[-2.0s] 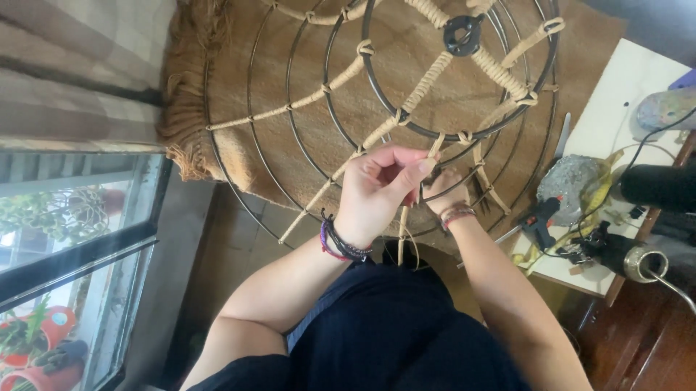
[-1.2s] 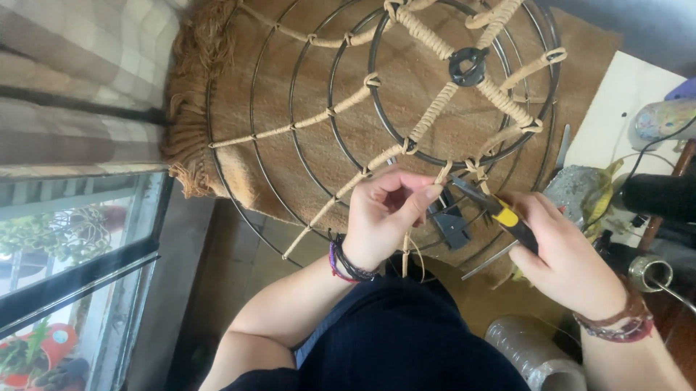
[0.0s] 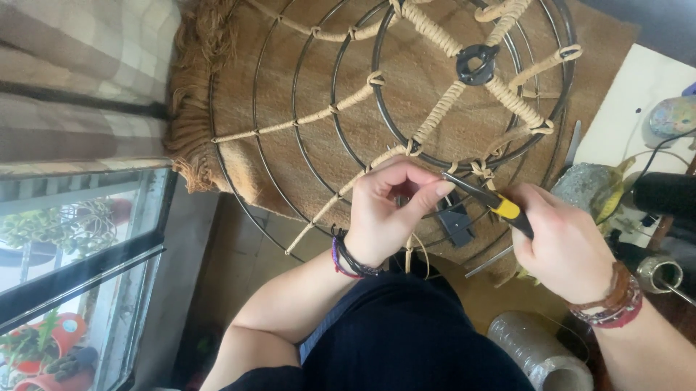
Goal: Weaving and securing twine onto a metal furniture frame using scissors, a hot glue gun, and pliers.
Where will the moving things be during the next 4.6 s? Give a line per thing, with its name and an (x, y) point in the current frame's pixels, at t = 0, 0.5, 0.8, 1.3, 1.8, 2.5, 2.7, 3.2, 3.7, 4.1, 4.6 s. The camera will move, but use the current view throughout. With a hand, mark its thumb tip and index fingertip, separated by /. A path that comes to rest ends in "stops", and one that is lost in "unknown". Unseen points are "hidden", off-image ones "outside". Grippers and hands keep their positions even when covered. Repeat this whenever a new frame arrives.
yellow and black pliers: (503, 206) (505, 206) (505, 207) (505, 204) (504, 204) (504, 203) (503, 203) (504, 202) (494, 192) stops
beige twine strand: (447, 178) (439, 191) (436, 194) (436, 194) (436, 194) (436, 194) (436, 194) (436, 194) (443, 183) stops
left hand: (448, 188)/(441, 189) (432, 212)/(437, 174) (438, 222)/(442, 184) (409, 214)/(393, 204) (393, 197)/(379, 212) (415, 202)/(411, 201) (412, 203)/(406, 195) (412, 208)/(431, 183) (443, 189)/(448, 210) (434, 193)/(453, 201) (435, 191)/(449, 203)
right hand: (522, 219)/(506, 202) (527, 220)/(505, 195) (526, 220)/(506, 195) (518, 217)/(508, 203) (513, 217)/(505, 205) (514, 216)/(502, 202) (514, 216)/(501, 201) (514, 215)/(500, 201) (507, 203)/(502, 175) (505, 199)/(497, 178) (508, 195)/(494, 176)

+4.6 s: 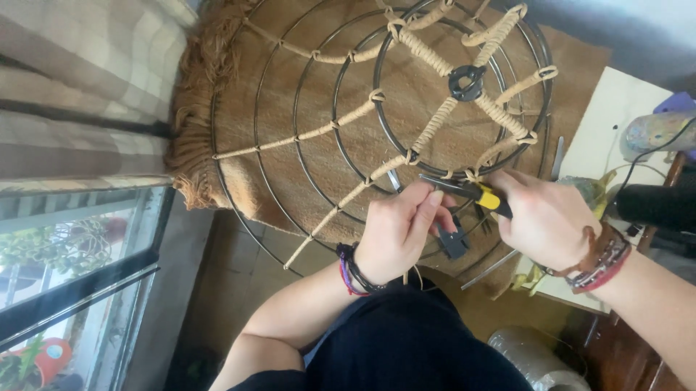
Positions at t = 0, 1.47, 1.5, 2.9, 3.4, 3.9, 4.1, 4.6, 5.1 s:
yellow and black pliers: (485, 197) (468, 202) (467, 203) (432, 155) stops
dark gray stapler: (452, 238) (452, 238) (452, 238) (451, 231) (513, 280) (522, 260) (537, 254) (488, 225) (494, 222)
left hand: (436, 194)/(449, 206) (441, 201)/(454, 219) (436, 199)/(453, 217) (433, 238)/(429, 221) (514, 302)/(541, 259) (558, 328)/(530, 248) (481, 285)/(460, 222) (420, 201)/(422, 199) (417, 197)/(419, 194)
right hand: (502, 200)/(488, 182) (492, 217)/(483, 201) (493, 221)/(483, 199) (453, 254)/(482, 234) (504, 298)/(523, 270) (495, 287)/(505, 254) (504, 262)/(495, 247) (484, 240)/(485, 210) (488, 233)/(492, 203)

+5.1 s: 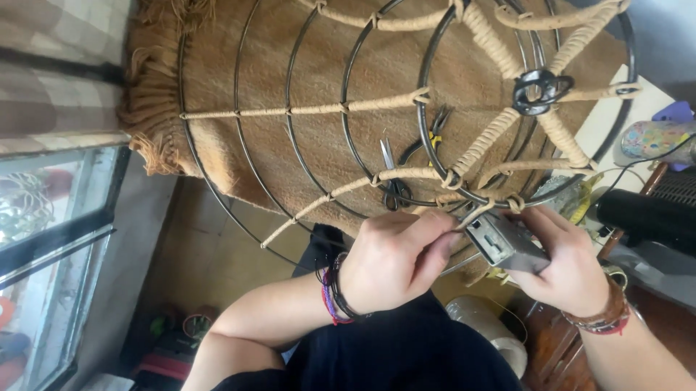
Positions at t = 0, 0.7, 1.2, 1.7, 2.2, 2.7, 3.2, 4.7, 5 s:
dark gray stapler: (505, 241) (502, 236) (510, 262) (500, 273) (499, 278) (494, 274) (487, 267) (462, 221) (462, 221)
beige twine strand: (465, 220) (465, 219) (472, 215) (465, 204) (464, 203) (465, 203) (467, 205) (488, 217) (486, 219)
left hand: (453, 238)/(454, 231) (449, 232)/(450, 240) (464, 237)/(489, 224) (461, 227)/(486, 226) (461, 225)/(485, 230) (463, 224)/(488, 227) (468, 230)/(491, 234) (479, 240)/(495, 235) (481, 242)/(493, 237)
right hand: (504, 260)/(508, 223) (505, 254)/(511, 224) (487, 278)/(501, 246) (474, 282)/(478, 277) (472, 286)/(478, 281) (471, 284)/(477, 279) (466, 284)/(475, 274) (498, 229)/(503, 223) (497, 228)/(492, 219)

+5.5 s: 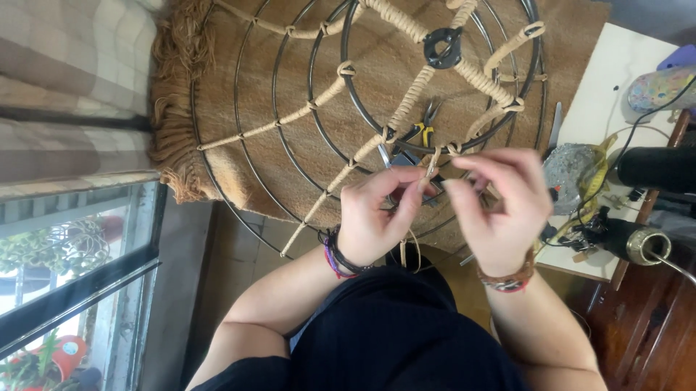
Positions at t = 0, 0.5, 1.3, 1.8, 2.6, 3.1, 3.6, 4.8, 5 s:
black tweezers: hidden hidden (456, 193) (449, 214) (501, 210) (455, 185) stops
beige twine strand: (432, 165) (433, 163) (418, 166) (426, 164) (429, 156) (435, 161) stops
left hand: (422, 180)/(432, 176) (427, 179)/(436, 177) (430, 187)/(415, 157) (427, 180)/(424, 159) (428, 167)/(426, 161) (431, 177)/(431, 163) stops
right hand: (459, 164)/(458, 158) (485, 169)/(480, 168) (466, 204)/(471, 199) (461, 216)/(464, 212) (504, 226)/(512, 210) (479, 205)/(477, 195) (475, 203)/(474, 194) (472, 197)/(473, 193) (474, 198)/(473, 194)

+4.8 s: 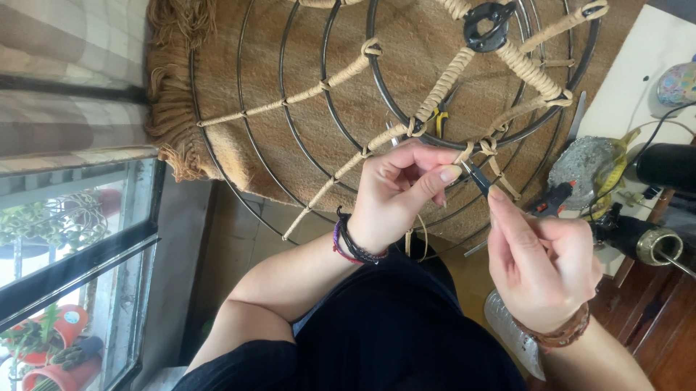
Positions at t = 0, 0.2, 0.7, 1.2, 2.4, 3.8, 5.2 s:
black tweezers: (481, 179) (480, 179) (480, 182) (476, 179) (479, 169) (499, 184) (495, 180)
left hand: (452, 174)/(458, 160) (453, 174)/(456, 158) (453, 175)/(457, 161) (453, 175)/(455, 160) (448, 168)/(449, 153) (444, 170)/(444, 157) (445, 167)/(442, 157)
right hand: (499, 196)/(503, 193) (501, 197)/(502, 195) (496, 204)/(497, 195) (494, 201)/(498, 195) (531, 213)/(501, 172) (518, 206)/(497, 171) (513, 208)/(497, 168)

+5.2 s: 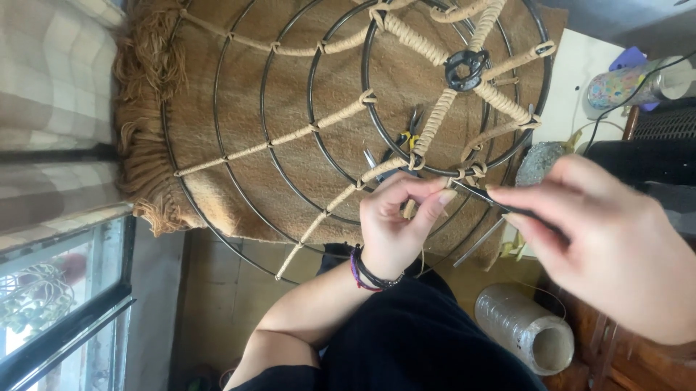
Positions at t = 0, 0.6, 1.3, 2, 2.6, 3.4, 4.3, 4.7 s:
black tweezers: (496, 201) (476, 191) (473, 189) (482, 199) (487, 214) (480, 213) (472, 205) (476, 206)
left hand: (448, 194)/(445, 185) (452, 192)/(448, 191) (450, 193)/(447, 192) (451, 190)/(446, 192) (445, 210)/(447, 200) stops
right hand: (516, 224)/(496, 190) (514, 217)/(496, 193) (522, 216)/(496, 191) (515, 230)/(505, 205) (518, 244)/(511, 224) (509, 239)/(502, 223) (513, 237)/(496, 218) (515, 232)/(499, 217)

